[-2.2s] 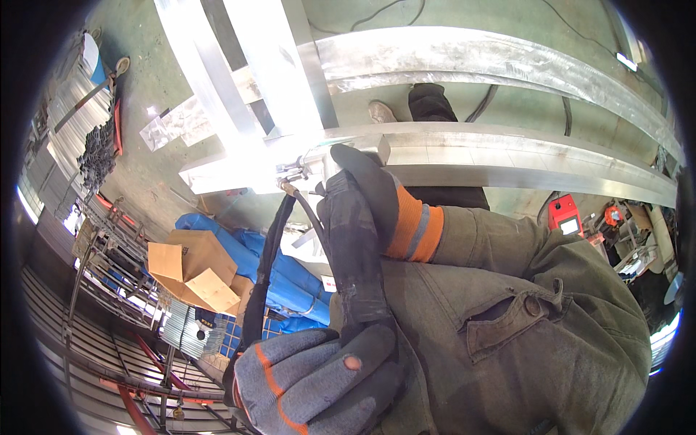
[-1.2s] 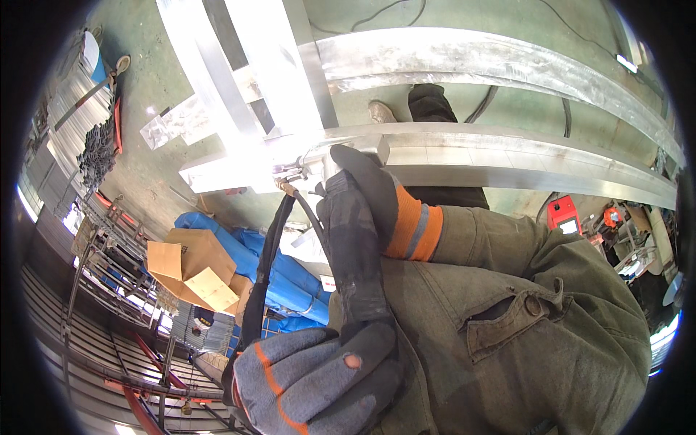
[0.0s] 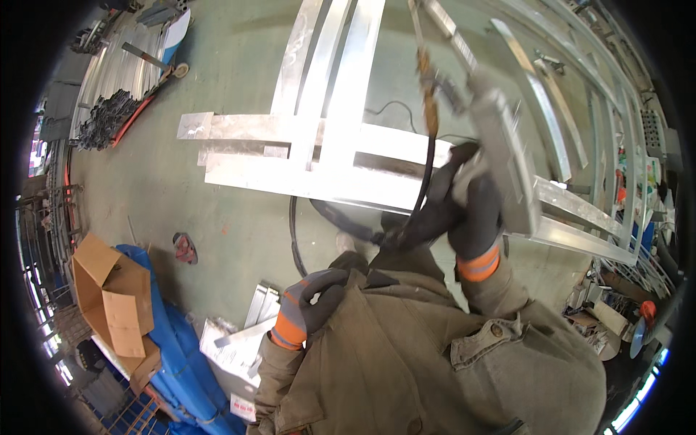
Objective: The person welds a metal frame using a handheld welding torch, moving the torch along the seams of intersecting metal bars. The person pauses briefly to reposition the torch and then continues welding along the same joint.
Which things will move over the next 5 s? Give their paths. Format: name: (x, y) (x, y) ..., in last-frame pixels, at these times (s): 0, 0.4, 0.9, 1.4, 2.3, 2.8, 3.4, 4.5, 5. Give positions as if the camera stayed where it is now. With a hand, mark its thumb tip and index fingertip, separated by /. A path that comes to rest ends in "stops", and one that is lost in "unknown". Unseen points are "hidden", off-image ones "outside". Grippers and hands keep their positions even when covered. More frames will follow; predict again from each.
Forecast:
handheld welding torch: (495, 147) (395, 270) (423, 259) (425, 262) (485, 236) (504, 161) (444, 177) (396, 160) (383, 168)
left hand: (342, 293)/(343, 273) (368, 288)/(373, 269) (393, 257)/(398, 246) (398, 252)/(403, 245) (421, 257)/(425, 240) (395, 226)/(398, 218) (378, 204)/(381, 218) (434, 267)/(432, 269) (419, 228)/(429, 246)
right hand: (473, 176)/(449, 155) (390, 296)/(388, 270) (421, 282)/(423, 264) (419, 281)/(421, 265) (460, 255)/(464, 236) (485, 173)/(469, 161) (442, 195)/(432, 193) (398, 159)/(383, 171) (375, 173)/(365, 181)

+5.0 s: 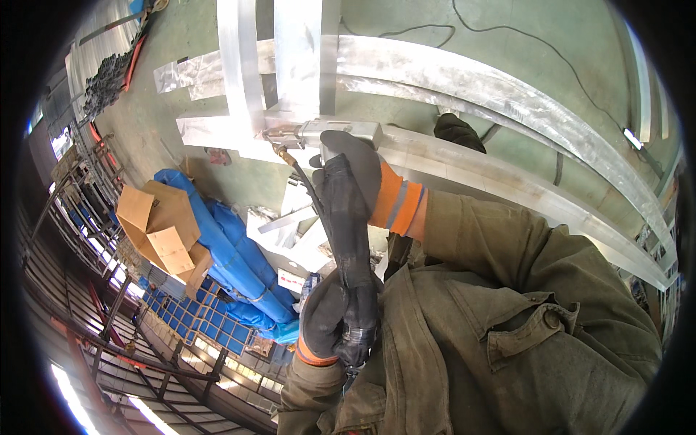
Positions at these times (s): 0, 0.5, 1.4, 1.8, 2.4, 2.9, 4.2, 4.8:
left hand: (332, 289)/(367, 280) (338, 275)/(374, 270) (334, 271)/(373, 266) stops

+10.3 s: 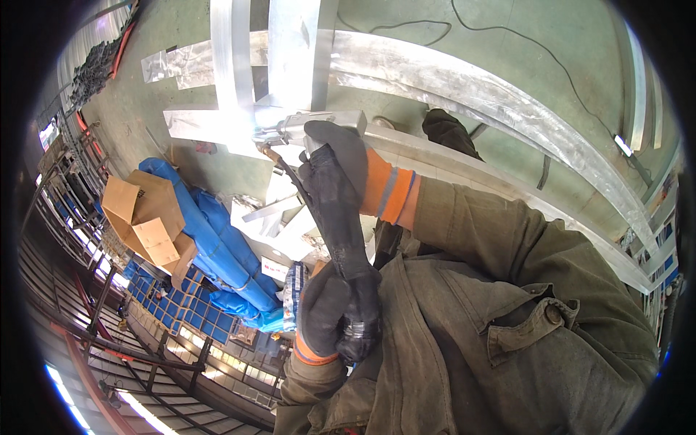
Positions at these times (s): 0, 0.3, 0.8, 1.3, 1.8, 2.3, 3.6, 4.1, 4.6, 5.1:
handheld welding torch: (315, 139) (316, 139) (316, 139) (314, 138) (322, 135) (319, 137) (316, 136) (326, 132) (328, 131) (319, 137)

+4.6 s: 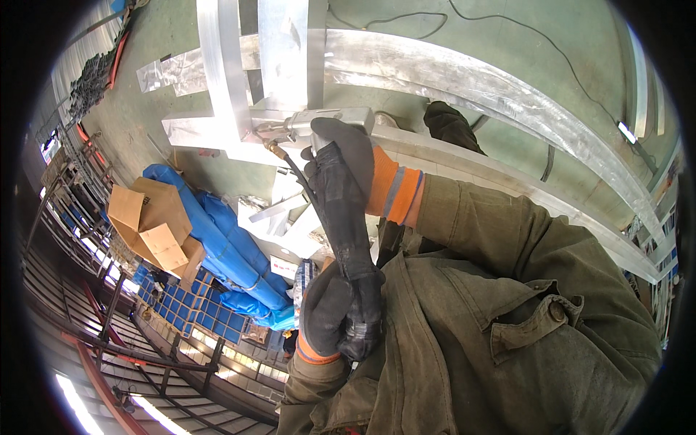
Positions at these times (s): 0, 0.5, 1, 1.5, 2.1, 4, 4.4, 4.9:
handheld welding torch: (323, 135) (314, 141) (310, 144) (311, 144) (312, 143) stops
right hand: (319, 126)/(312, 140) (315, 125)/(310, 145) (308, 140)/(300, 145) (311, 133)/(304, 146) (314, 130)/(307, 146) (312, 129)/(303, 140) (308, 139)/(298, 143) (313, 126)/(305, 137)

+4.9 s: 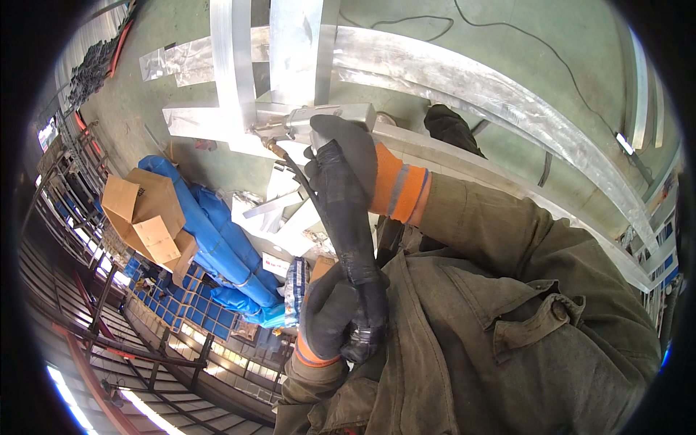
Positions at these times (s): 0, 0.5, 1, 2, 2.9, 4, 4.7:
left hand: (345, 289)/(372, 274) (347, 286)/(376, 274) (343, 286)/(373, 274) (340, 288)/(368, 271) (337, 283)/(365, 264) (332, 273)/(367, 266) (333, 274)/(366, 267)

